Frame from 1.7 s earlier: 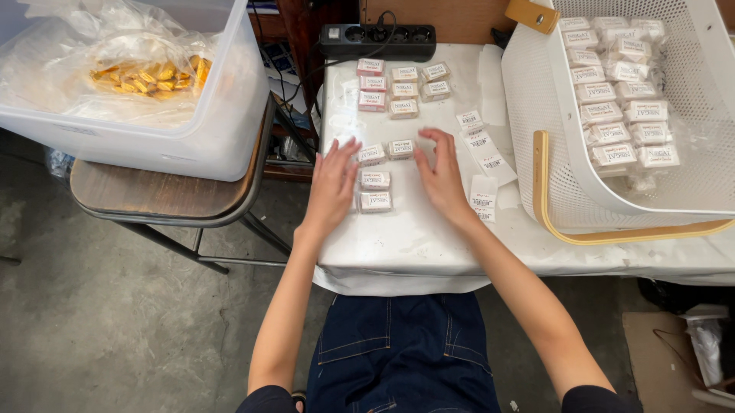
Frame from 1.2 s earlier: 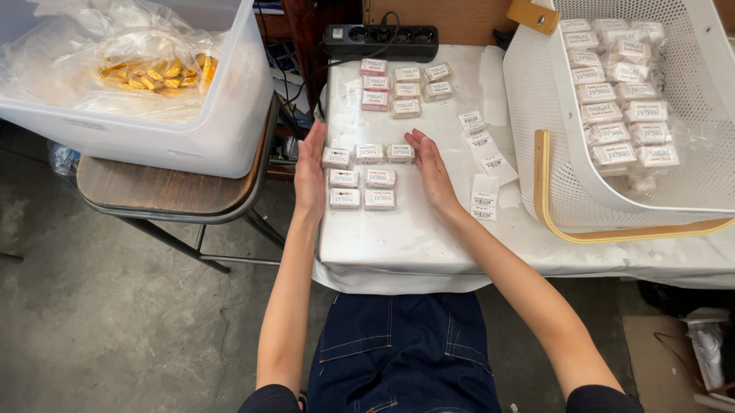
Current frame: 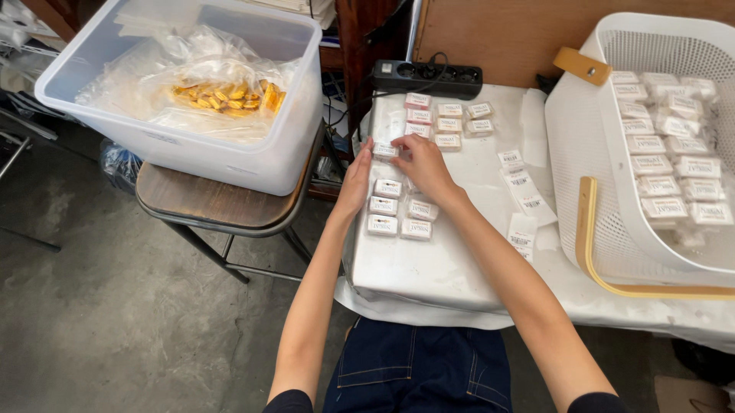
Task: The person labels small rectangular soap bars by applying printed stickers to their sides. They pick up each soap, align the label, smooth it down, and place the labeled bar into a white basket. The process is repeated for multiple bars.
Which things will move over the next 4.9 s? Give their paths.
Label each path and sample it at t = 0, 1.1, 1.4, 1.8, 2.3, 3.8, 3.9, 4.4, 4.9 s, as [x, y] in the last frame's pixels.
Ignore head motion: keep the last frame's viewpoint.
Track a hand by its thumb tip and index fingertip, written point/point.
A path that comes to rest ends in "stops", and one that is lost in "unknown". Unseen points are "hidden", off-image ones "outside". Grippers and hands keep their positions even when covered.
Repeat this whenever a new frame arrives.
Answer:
wrapped beige soap bar: [479, 127] [479, 127] [479, 127] [482, 132] [488, 131] [481, 240] [479, 239] [483, 242] [497, 237]
left hand: [366, 151]/[371, 138] [488, 134]/[484, 111] [475, 145]/[476, 118] [469, 140]/[478, 119] [470, 137]/[478, 120] [468, 249]/[474, 226] [467, 248]/[470, 227] [477, 246]/[478, 227] [520, 238]/[516, 217]
right hand: [390, 163]/[391, 145] [518, 124]/[512, 112] [503, 131]/[504, 114] [489, 141]/[500, 119] [494, 144]/[505, 125] [484, 250]/[484, 229] [484, 251]/[484, 231] [531, 258]/[531, 245] [528, 261]/[548, 244]

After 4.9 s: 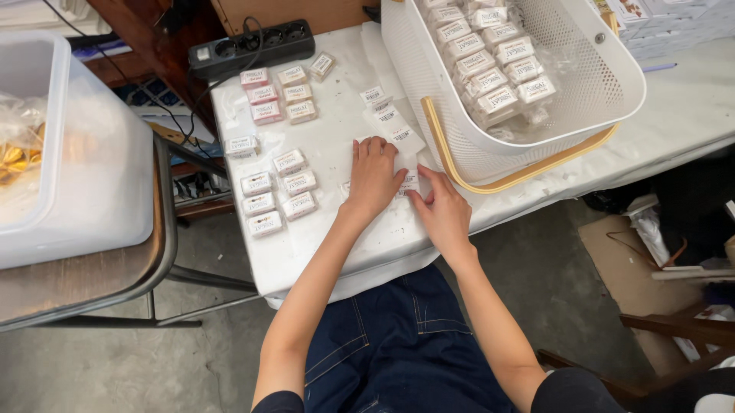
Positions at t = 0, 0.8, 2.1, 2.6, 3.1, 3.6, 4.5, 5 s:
white label backing strip: [407, 178] [395, 171] [391, 173] [394, 173] [396, 162] [392, 129] stops
printed label sticker: [408, 179] [398, 175] [395, 180] [406, 175] [397, 186] [401, 153] [395, 149] [376, 149]
left hand: [401, 171]/[391, 153] [402, 162]/[397, 165] [397, 156]/[393, 168] [395, 156]/[391, 166] [399, 154]/[395, 160] [395, 125]/[391, 124] [374, 118]/[363, 104] [352, 202]/[344, 183]
right hand: [410, 191]/[421, 168] [407, 175]/[411, 164] [404, 181]/[406, 180] [411, 180]/[417, 177] [413, 182]/[423, 174] [409, 177]/[413, 168] [407, 162]/[407, 146] [375, 191]/[400, 136]

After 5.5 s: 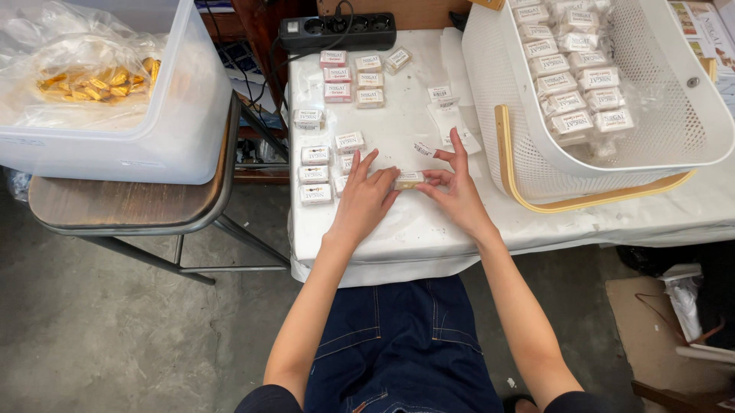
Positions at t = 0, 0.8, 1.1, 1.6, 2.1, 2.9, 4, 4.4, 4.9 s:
printed label sticker: [424, 149] [420, 166] [437, 167] [415, 173] [420, 174] [423, 170] [409, 180] [412, 182] [412, 187]
right hand: [419, 188]/[459, 132] [427, 168]/[428, 160] [435, 166]/[434, 162] [425, 172]/[424, 169] [426, 173]/[426, 163] [415, 199]/[442, 150] [424, 180]/[423, 178] [421, 180]/[420, 174] [418, 185]/[426, 155]

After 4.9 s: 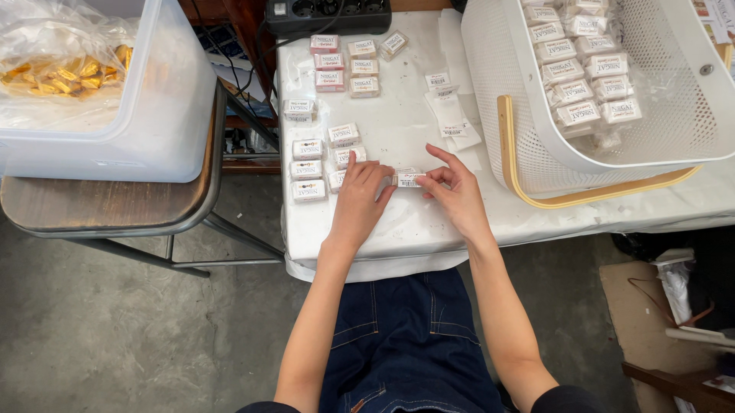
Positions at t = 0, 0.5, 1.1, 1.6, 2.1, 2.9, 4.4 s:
right hand: [417, 179]/[425, 146] [413, 179]/[426, 153] [412, 177]/[425, 155] [412, 177]/[423, 155] [411, 176]/[424, 153] [412, 178]/[414, 167] [412, 175]/[410, 175]

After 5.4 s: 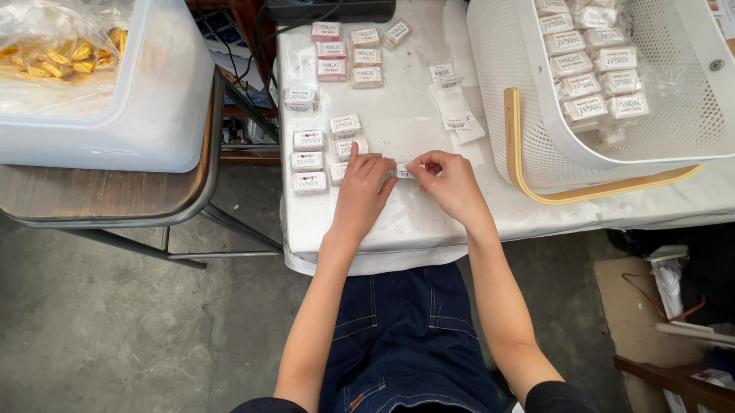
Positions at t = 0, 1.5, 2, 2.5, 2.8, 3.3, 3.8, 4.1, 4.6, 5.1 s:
right hand: [415, 169]/[412, 168] [414, 167]/[412, 168] [413, 169]/[413, 169] [411, 168]/[413, 167] [410, 168]/[413, 166] [409, 170]/[415, 164] [411, 171]/[417, 160] [420, 171]/[415, 160] [419, 165]/[432, 131] [444, 158]/[442, 135]

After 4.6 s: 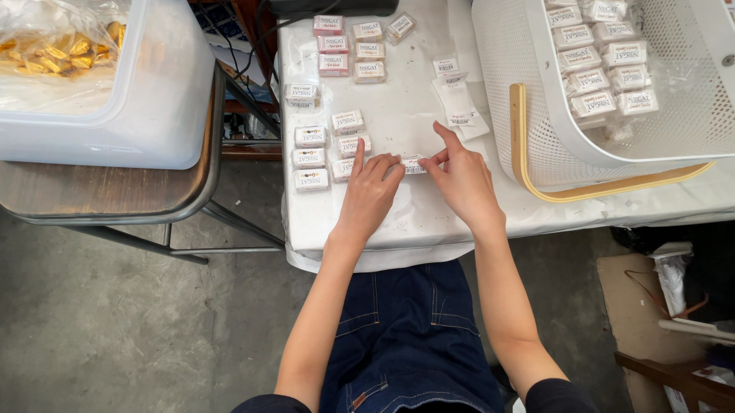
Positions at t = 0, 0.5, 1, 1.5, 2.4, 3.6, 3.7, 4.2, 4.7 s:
left hand: [400, 171]/[399, 172] [401, 172]/[402, 174] [400, 172]/[402, 173] [397, 167]/[394, 171] [398, 173]/[396, 162] [409, 173]/[408, 159] [408, 173]/[407, 159] [406, 173]/[399, 157] [406, 174]/[401, 158]
right hand: [423, 161]/[436, 127] [448, 155]/[446, 131] [451, 156]/[445, 140] [453, 153]/[445, 146] [420, 155]/[423, 152] [419, 171]/[416, 156] [420, 171]/[417, 157] [428, 171]/[427, 147] [426, 172]/[424, 153]

